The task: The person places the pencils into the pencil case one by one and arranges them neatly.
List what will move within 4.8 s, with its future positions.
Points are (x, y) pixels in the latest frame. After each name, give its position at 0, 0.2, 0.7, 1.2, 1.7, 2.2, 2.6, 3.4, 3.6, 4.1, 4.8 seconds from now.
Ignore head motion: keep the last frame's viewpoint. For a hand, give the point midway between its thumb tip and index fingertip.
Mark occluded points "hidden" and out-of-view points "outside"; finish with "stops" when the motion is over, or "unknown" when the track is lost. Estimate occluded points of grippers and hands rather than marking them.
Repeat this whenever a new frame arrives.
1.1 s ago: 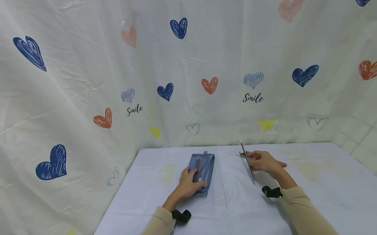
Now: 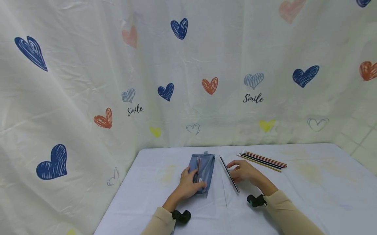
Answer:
dark striped pencil: (229, 175) (226, 177) (218, 178) (210, 178) (205, 176) hidden hidden hidden hidden hidden hidden
right hand: (235, 173) (231, 176) (223, 177) (215, 173) (212, 173) (210, 174) (216, 172) (257, 157) (262, 157) (265, 158) (266, 163)

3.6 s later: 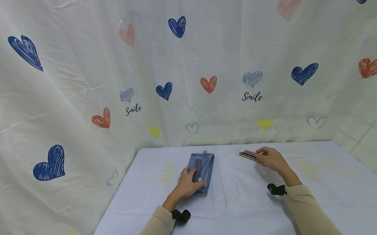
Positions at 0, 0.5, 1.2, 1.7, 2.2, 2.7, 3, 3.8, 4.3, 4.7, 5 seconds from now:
yellow pencil: (254, 161) (254, 161) (257, 162) (255, 166) (256, 166) (255, 167) (253, 165) (246, 163) (241, 164) (238, 168) (234, 169)
right hand: (261, 155) (265, 156) (265, 162) (262, 166) (261, 168) (259, 167) (257, 165) (252, 162) (247, 163) (243, 164) (239, 167)

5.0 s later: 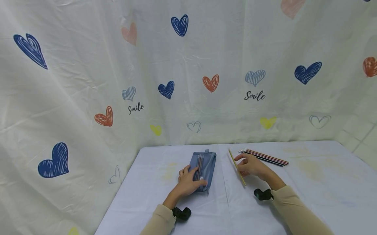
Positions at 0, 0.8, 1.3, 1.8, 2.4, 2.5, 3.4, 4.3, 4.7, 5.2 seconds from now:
yellow pencil: (237, 168) (227, 175) (220, 178) (214, 176) (208, 176) (207, 176) hidden hidden hidden hidden
right hand: (241, 166) (231, 173) (223, 175) (217, 171) (214, 170) (214, 171) (224, 166) (267, 155) (270, 157) (269, 161)

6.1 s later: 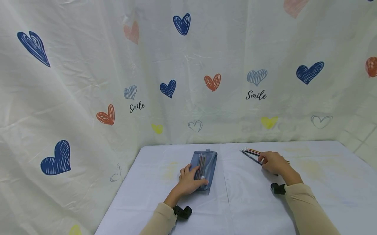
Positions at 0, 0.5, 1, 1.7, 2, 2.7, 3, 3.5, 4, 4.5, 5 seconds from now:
dark striped pencil: (260, 163) (258, 162) (252, 158) (245, 159) (242, 164) (233, 170) (229, 174) (222, 176) (215, 175) (211, 176) (208, 176)
right hand: (269, 165) (265, 164) (259, 161) (252, 162) (248, 165) (240, 172) (237, 176) (227, 176) (221, 172) (216, 171) (215, 171)

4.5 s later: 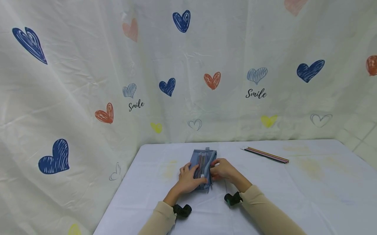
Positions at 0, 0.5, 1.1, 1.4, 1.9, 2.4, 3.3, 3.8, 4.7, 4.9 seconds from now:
right hand: (216, 170) (214, 170) (215, 169) (223, 165) (253, 155) (274, 152) (277, 161) (276, 163) (273, 165) (271, 164)

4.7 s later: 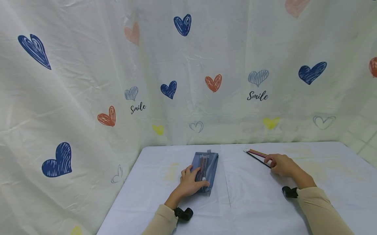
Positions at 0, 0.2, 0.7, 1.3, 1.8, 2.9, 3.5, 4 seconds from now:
black pencil: (263, 163) (262, 162) (258, 160) (253, 159) (242, 164) (230, 174) (220, 175) (215, 175)
right hand: (275, 167) (273, 167) (268, 165) (262, 163) (250, 167) (238, 177) (226, 175) (221, 173)

